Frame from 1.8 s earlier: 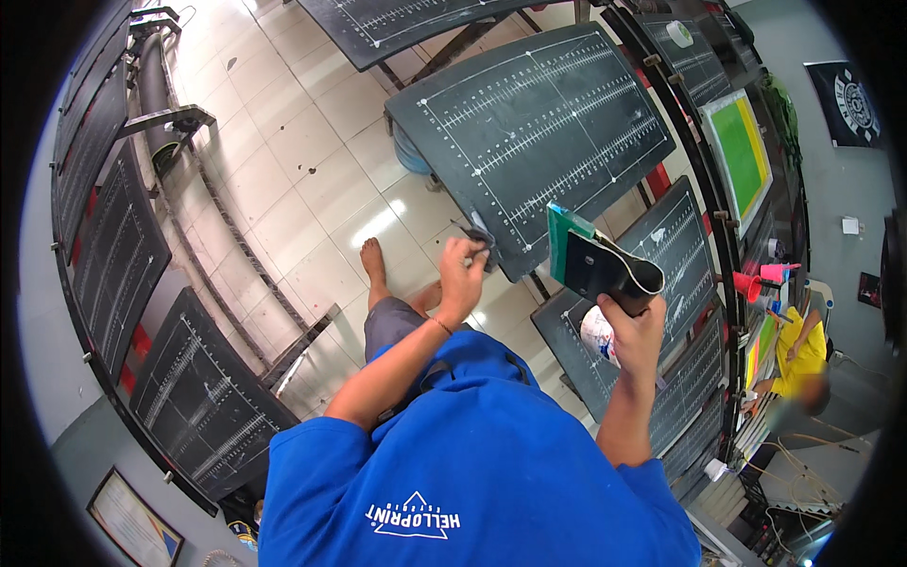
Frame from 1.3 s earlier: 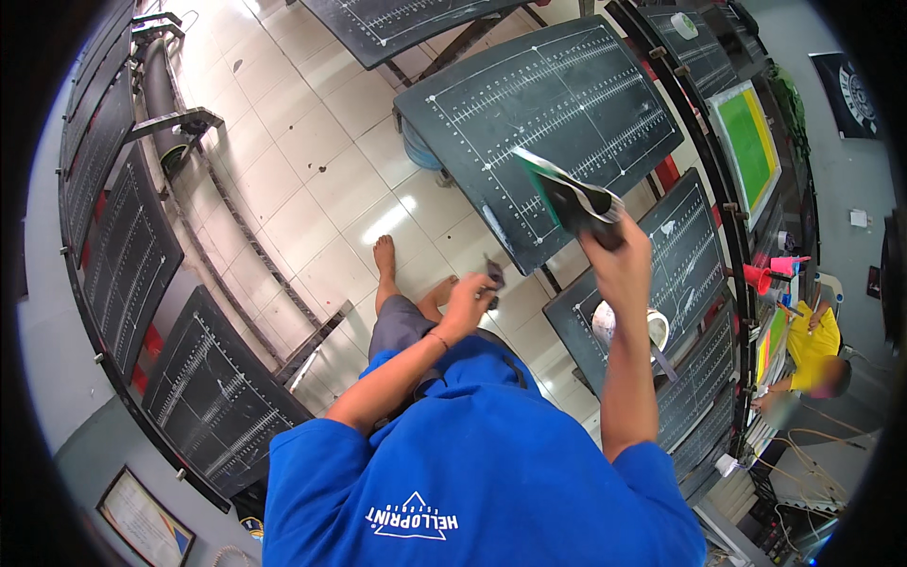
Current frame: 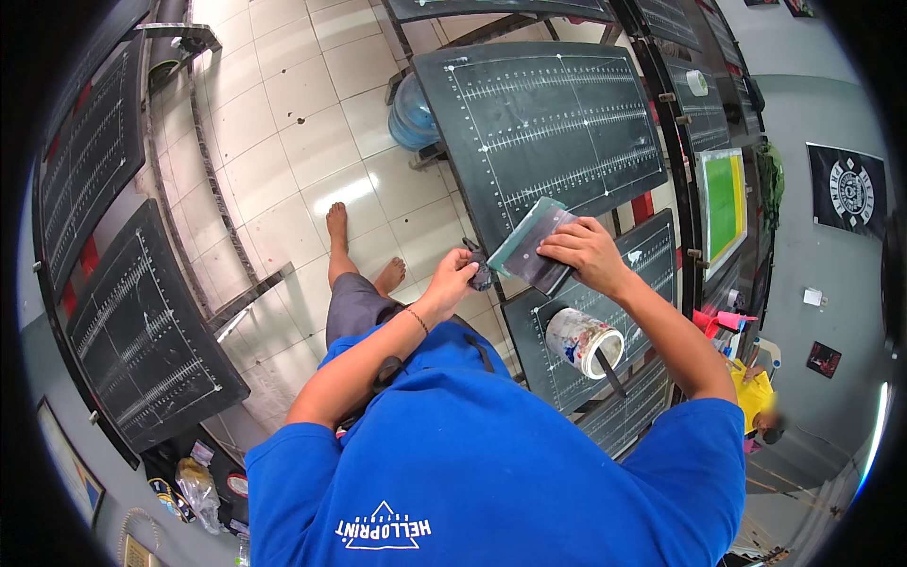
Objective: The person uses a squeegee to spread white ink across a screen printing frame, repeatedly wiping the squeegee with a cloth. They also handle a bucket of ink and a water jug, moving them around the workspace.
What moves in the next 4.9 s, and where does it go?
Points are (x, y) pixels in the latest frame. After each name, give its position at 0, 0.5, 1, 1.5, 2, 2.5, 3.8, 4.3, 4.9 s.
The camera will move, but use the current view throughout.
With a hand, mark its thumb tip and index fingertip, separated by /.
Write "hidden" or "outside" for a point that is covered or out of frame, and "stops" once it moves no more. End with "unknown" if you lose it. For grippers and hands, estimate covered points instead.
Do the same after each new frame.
black squeegee with green blade: (536, 248) (648, 241) (663, 312) (678, 305) (705, 255) (601, 154) (444, 80) (470, 67) (533, 80)
dark crumpled cloth: (479, 269) (456, 249) (336, 225) (304, 217) (317, 159) (313, 92) (334, 83) (312, 79) (309, 89)
left hand: (476, 263)/(477, 257) (450, 243)/(452, 237) (333, 219)/(336, 212) (299, 213)/(300, 207) (312, 153)/(315, 146) (310, 88)/(316, 84) (331, 78)/(337, 78) (311, 75)/(316, 75) (306, 86)/(311, 85)
right hand: (564, 257)/(545, 249) (667, 264)/(664, 243) (657, 329)/(670, 321) (673, 322)/(684, 318) (707, 274)/(718, 267) (604, 184)/(615, 169) (447, 110)/(465, 88) (479, 92)/(493, 78) (543, 103)/(549, 90)

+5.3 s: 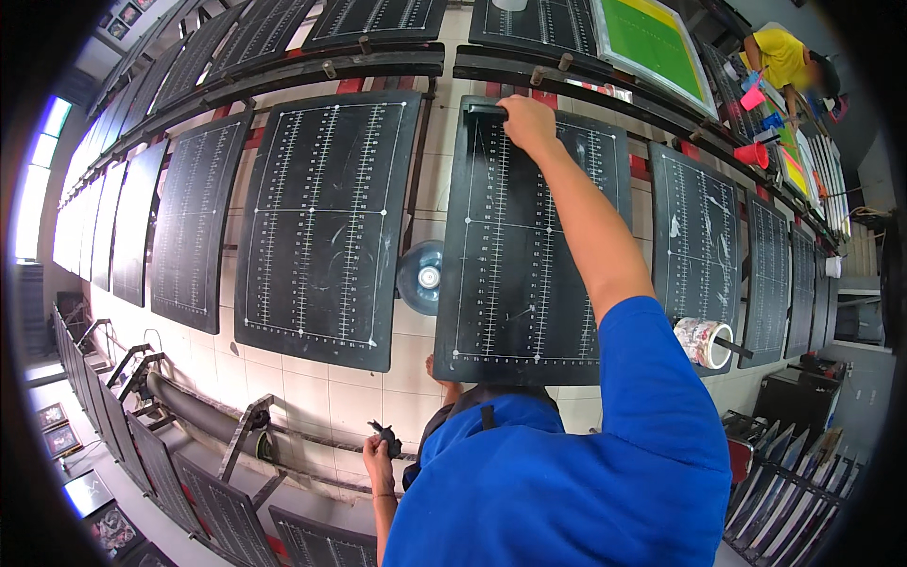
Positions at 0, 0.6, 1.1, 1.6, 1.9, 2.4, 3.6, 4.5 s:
black squeegee with green blade: (485, 112) (547, 275) (606, 314) (562, 342) (568, 384) (658, 429) (772, 389) (660, 138)
dark crumpled cloth: (388, 439) (412, 144) (453, 113) (437, 293) (404, 395) (433, 367) (621, 278) (491, 252)
left hand: (386, 441)/(384, 436) (414, 158)/(410, 151) (454, 123)/(447, 117) (442, 310)/(438, 303) (406, 398)/(405, 395) (434, 367)/(427, 364) (616, 298)/(616, 292) (493, 260)/(486, 254)
right hand: (509, 121)/(501, 110) (571, 310)/(567, 284) (612, 357)/(613, 333) (581, 364)/(584, 351) (586, 399)/(593, 393) (652, 437)/(658, 426) (756, 405)/(763, 392) (678, 157)/(670, 137)

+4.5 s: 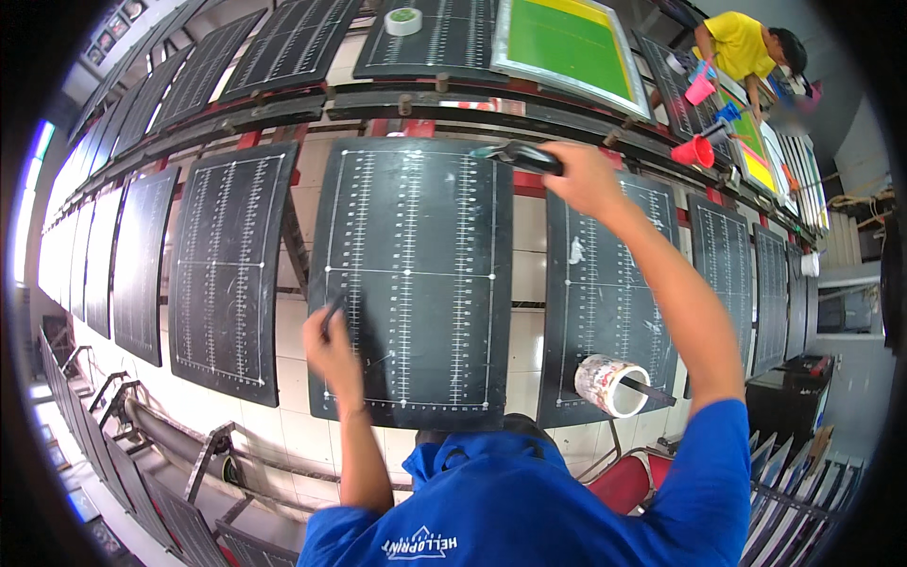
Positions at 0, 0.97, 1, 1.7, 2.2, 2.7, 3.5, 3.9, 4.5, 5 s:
black squeegee with green blade: (519, 156) (411, 158) (408, 176) (454, 227) (320, 339) (469, 492) (658, 381) stops
dark crumpled cloth: (335, 308) (357, 464) (362, 467) (371, 473) (391, 470) (443, 487) (484, 459) (470, 473) (459, 476) (457, 474)
left hand: (335, 315)/(330, 309) (359, 467)/(358, 467) (362, 469)/(360, 468) (372, 474)/(372, 471) (390, 472)/(388, 470) (443, 487)/(442, 486) (479, 467)/(477, 462) (465, 481)/(463, 477) (455, 484)/(452, 479) (453, 481)/(450, 476)
right hand: (549, 175)/(539, 151) (441, 174)/(432, 161) (441, 181)/(433, 170) (488, 239)/(483, 218) (350, 326)/(341, 322) (477, 469)/(465, 467) (659, 376)/(648, 370) (595, 469)/(589, 458) (530, 520)/(521, 512) (591, 485)/(574, 474)

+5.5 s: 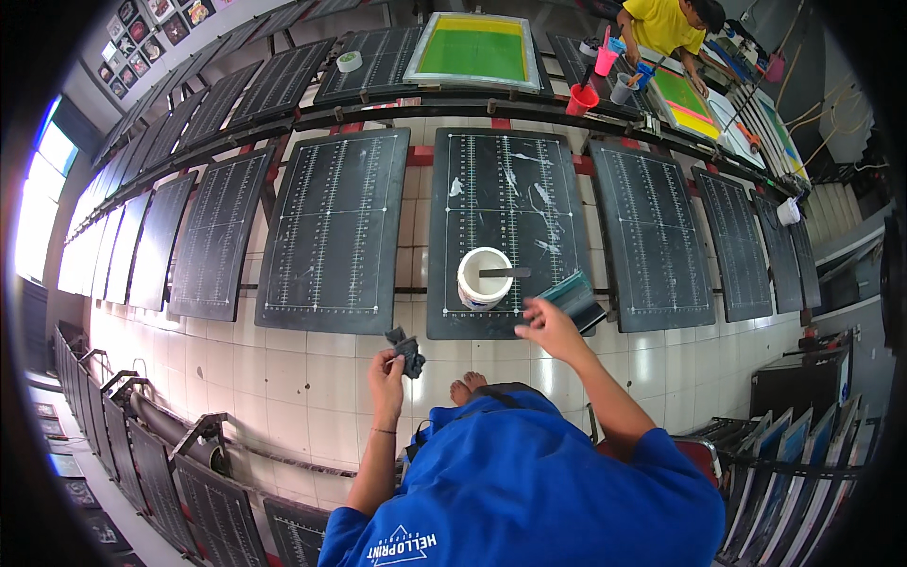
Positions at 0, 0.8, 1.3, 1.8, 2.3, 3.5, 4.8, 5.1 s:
dark crumpled cloth: (407, 353) (409, 366) (410, 365) (416, 384) (410, 371) (403, 395) (412, 379) (407, 366)
long flat metal spatula: (505, 272) (514, 267) (532, 236) (531, 219) (522, 226) (542, 236) (551, 248) (504, 264)
left hand: (400, 358)/(398, 354) (401, 372)/(402, 368) (405, 370)/(404, 368) (412, 389)/(410, 388) (406, 376)/(404, 374) (399, 400)/(397, 398) (407, 384)/(404, 382) (401, 373)/(399, 371)
right hand: (516, 333)/(526, 303) (538, 244)/(534, 250) (588, 213)/(575, 220) (580, 207)/(571, 211) (557, 259)/(551, 249) (588, 217)/(585, 221) (602, 240)/(595, 233) (534, 257)/(531, 235)

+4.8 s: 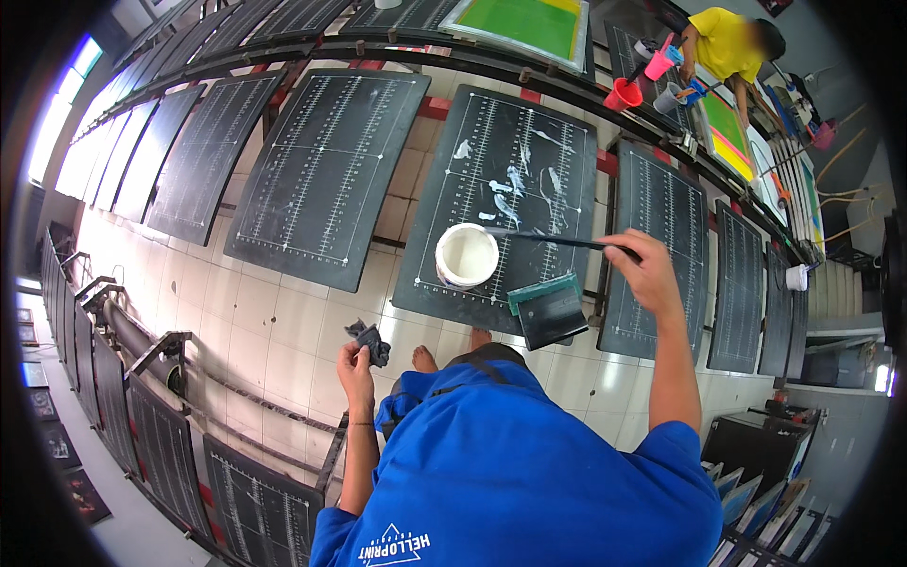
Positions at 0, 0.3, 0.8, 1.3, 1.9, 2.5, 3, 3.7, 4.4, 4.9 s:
black squeegee with green blade: (548, 310) (548, 310) (548, 310) (548, 310) (548, 310) (548, 310) (544, 305) (552, 172) (486, 220) (454, 258)
dark crumpled cloth: (370, 343) (366, 329) (340, 343) (354, 335) (391, 329) (420, 337) (413, 325) (355, 319) (354, 322) (348, 335)
white ink bucket: (466, 257) (466, 257) (468, 258) (492, 249) (697, 281) stops
long flat metal spatula: (550, 240) (496, 243) (724, 287) stops
left hand: (364, 347)/(362, 344) (359, 336)/(358, 332) (333, 347)/(332, 344) (347, 338)/(347, 335) (383, 333)/(382, 330) (416, 341)/(412, 338) (406, 330)/(405, 327) (348, 324)/(348, 320) (348, 327)/(348, 325) (343, 339)/(341, 336)
right hand: (608, 252)/(603, 241) (527, 248)/(531, 223) (444, 291)/(502, 253) (461, 276)/(512, 250) (671, 288)/(702, 294) (638, 323)/(634, 329) (567, 318)/(564, 320) (560, 196)/(569, 188) (505, 248)/(505, 226) (479, 290)/(476, 264)

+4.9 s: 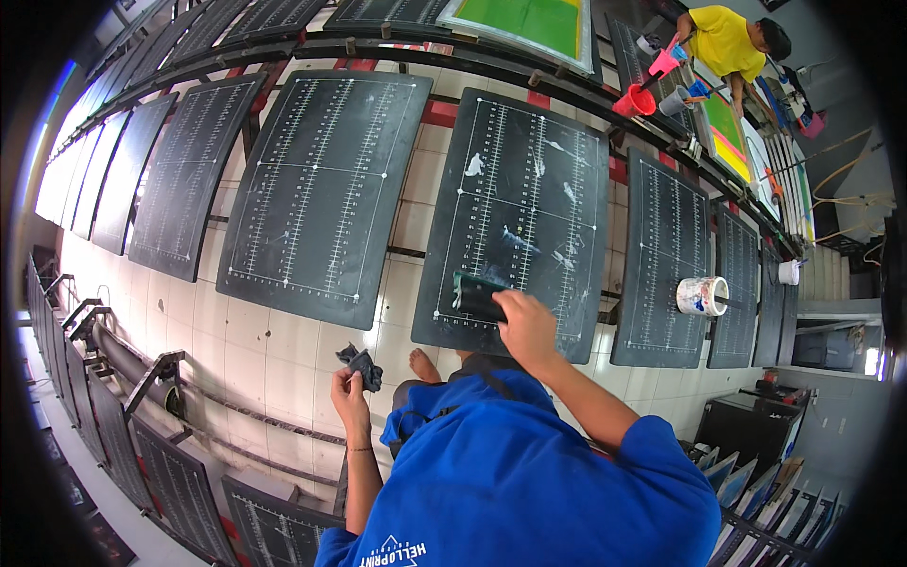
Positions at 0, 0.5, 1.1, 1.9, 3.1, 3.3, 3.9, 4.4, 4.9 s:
black squeegee with green blade: (479, 298) (495, 146) (492, 305) (489, 202) (541, 199) (539, 298) (567, 230) (553, 186) (534, 105)
dark crumpled cloth: (361, 367) (363, 377) (374, 359) (360, 389) (376, 378) (385, 368) (367, 382) (373, 387) (378, 423)
left hand: (357, 373)/(354, 369) (357, 382)/(356, 380) (367, 364)/(367, 361) (356, 393)/(355, 392) (371, 382)/(369, 381) (379, 369)/(378, 368) (364, 380)/(362, 380) (371, 388)/(367, 388) (376, 422)/(372, 422)
right hand: (501, 322)/(498, 297) (515, 163)/(509, 145) (518, 326)/(508, 300) (506, 217)/(495, 199) (564, 219)/(552, 197) (555, 325)/(547, 298) (570, 257)/(571, 233) (564, 203)/(557, 187) (537, 130)/(542, 133)

